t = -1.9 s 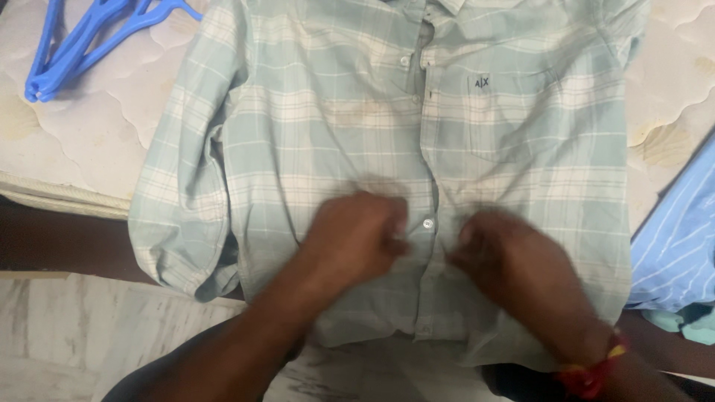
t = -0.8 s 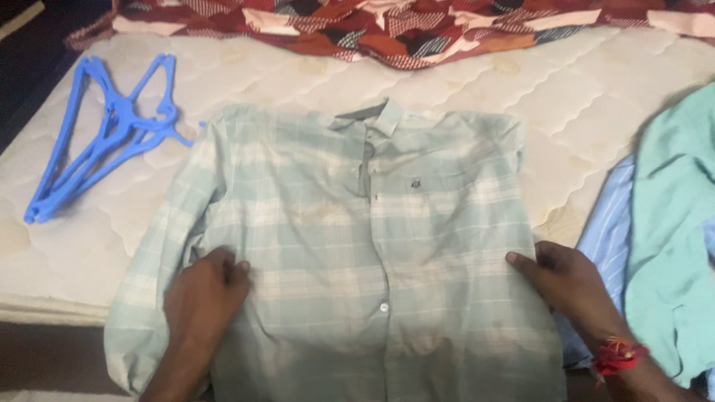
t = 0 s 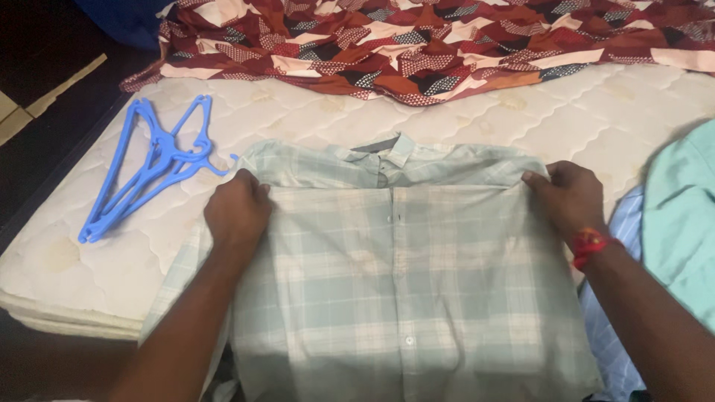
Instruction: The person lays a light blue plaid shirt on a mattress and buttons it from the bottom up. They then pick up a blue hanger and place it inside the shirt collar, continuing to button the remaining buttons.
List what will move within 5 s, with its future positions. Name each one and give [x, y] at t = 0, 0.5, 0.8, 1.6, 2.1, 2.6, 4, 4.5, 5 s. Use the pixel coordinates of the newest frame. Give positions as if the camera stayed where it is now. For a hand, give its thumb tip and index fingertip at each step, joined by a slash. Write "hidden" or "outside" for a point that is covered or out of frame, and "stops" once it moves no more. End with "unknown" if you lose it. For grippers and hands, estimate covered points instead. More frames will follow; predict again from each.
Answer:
light blue plaid shirt: [397, 268] [390, 271] [390, 271] [388, 251] stops
left hand: [265, 188]/[253, 192] [307, 226]/[274, 196] [352, 245]/[322, 213] [378, 276]/[390, 264] [394, 277]/[398, 266] [393, 281]/[396, 269] [393, 281]/[395, 268] stops
right hand: [527, 177]/[540, 181] [521, 198]/[559, 176] [483, 221]/[517, 199] [386, 278]/[404, 269] [407, 274]/[410, 274] [408, 274]/[407, 272] [409, 273]/[407, 265] [406, 274]/[404, 264] [406, 268]/[404, 263]

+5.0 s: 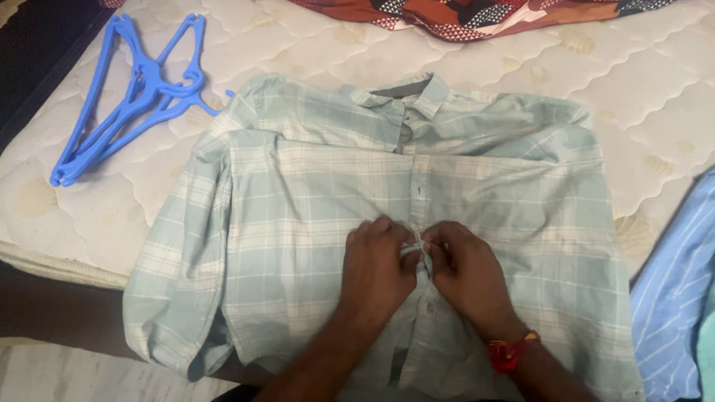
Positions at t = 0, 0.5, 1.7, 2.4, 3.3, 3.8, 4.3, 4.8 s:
light blue plaid shirt: [410, 221] [413, 221] [413, 217] [412, 226] [417, 230] [415, 229] [409, 237] [408, 244]
left hand: [414, 256]/[411, 243] [410, 248]/[412, 247] [418, 264]/[410, 253] [421, 304]/[413, 300] [421, 315]/[418, 308] [417, 320]/[417, 308] [402, 356]/[397, 342] [401, 368]/[401, 348]
right hand: [429, 246]/[427, 239] [427, 246]/[425, 239] [420, 288]/[454, 294] [405, 340]/[444, 307] [437, 310]/[430, 311] [439, 304]/[440, 312] [435, 364]/[420, 341] [423, 382]/[420, 352]

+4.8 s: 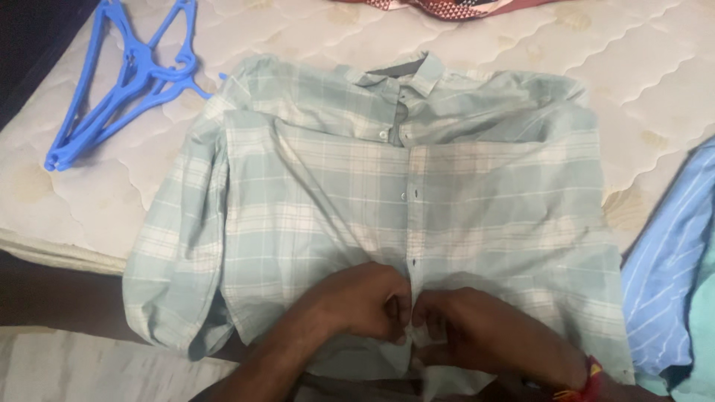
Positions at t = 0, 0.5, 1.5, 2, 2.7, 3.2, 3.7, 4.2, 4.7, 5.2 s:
light blue plaid shirt: [404, 223] [406, 229] [400, 227] [407, 229] [403, 241] [398, 225] stops
blue plastic hanger: [121, 67] [121, 67] [121, 67] [121, 67] [121, 67] [121, 67] [121, 67] [121, 67] [106, 64] outside
left hand: [400, 343]/[400, 325] [344, 217]/[328, 217] [271, 220]/[216, 200] [231, 214]/[227, 217] [241, 306]/[225, 284] [206, 318]/[179, 292] [64, 196]/[37, 177] [122, 168]/[80, 133] [84, 134]/[82, 133] [31, 87]/[21, 69]
right hand: [421, 357]/[418, 328] [516, 220]/[524, 216] [561, 216]/[585, 210] [623, 204]/[626, 210] [596, 311]/[631, 300] [563, 289]/[613, 258] [274, 186]/[321, 130] [137, 176]/[144, 127] [133, 175]/[149, 141] [112, 138]/[141, 119]

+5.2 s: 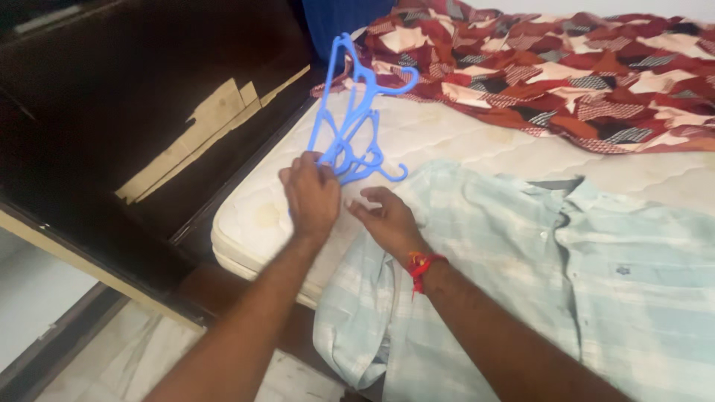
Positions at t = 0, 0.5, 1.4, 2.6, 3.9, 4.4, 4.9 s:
light blue plaid shirt: [547, 318] [547, 318] [547, 318] [547, 318] [547, 318] [552, 306] [574, 305]
blue plastic hanger: [344, 98] outside outside [610, 256] [687, 223] [700, 231] [692, 233]
left hand: [326, 168]/[322, 157] [533, 126]/[532, 93] outside [575, 277]/[589, 271] [592, 248]/[581, 217] [568, 251]/[579, 221] [581, 238]/[570, 197]
right hand: [353, 205]/[364, 194] [560, 51]/[529, 56] outside [711, 314]/outside outside outside outside

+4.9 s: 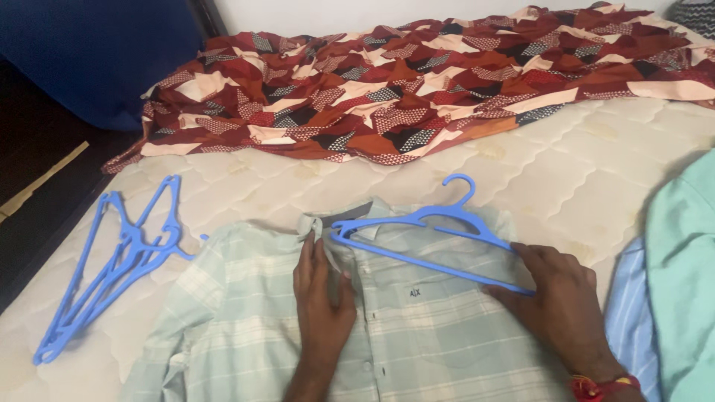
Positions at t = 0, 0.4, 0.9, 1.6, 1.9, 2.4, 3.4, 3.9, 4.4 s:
light blue plaid shirt: [369, 341] [366, 335] [357, 337] [377, 338] [378, 338] [379, 338] stops
blue plastic hanger: [438, 237] [394, 248] [330, 223] [315, 225] [332, 226] [333, 230] [323, 221] [326, 221] [329, 220]
left hand: [345, 276]/[320, 240] [347, 288]/[330, 250] [341, 294]/[321, 251] [330, 289]/[309, 259] [330, 286]/[309, 258] [332, 282]/[307, 257] [348, 276]/[329, 246] [351, 276]/[328, 248] [353, 279]/[330, 250]
right hand: [490, 290]/[513, 246] [445, 293]/[462, 246] [369, 259]/[380, 213] [354, 242]/[346, 206] [379, 216]/[380, 199] [429, 212]/[417, 211] [419, 197]/[414, 195] [433, 218]/[441, 206] [410, 184]/[421, 186]

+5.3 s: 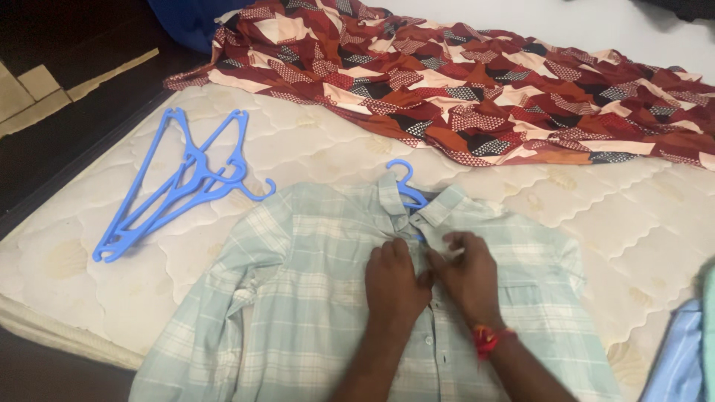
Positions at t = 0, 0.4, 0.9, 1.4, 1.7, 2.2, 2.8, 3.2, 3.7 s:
left hand: [426, 269]/[406, 253] [417, 264]/[415, 263] [423, 285]/[419, 277] [421, 263]/[412, 261] stops
right hand: [431, 256]/[449, 238] [437, 257]/[441, 253] [432, 264]/[429, 263] [435, 266]/[430, 264] [430, 268]/[428, 263] stops

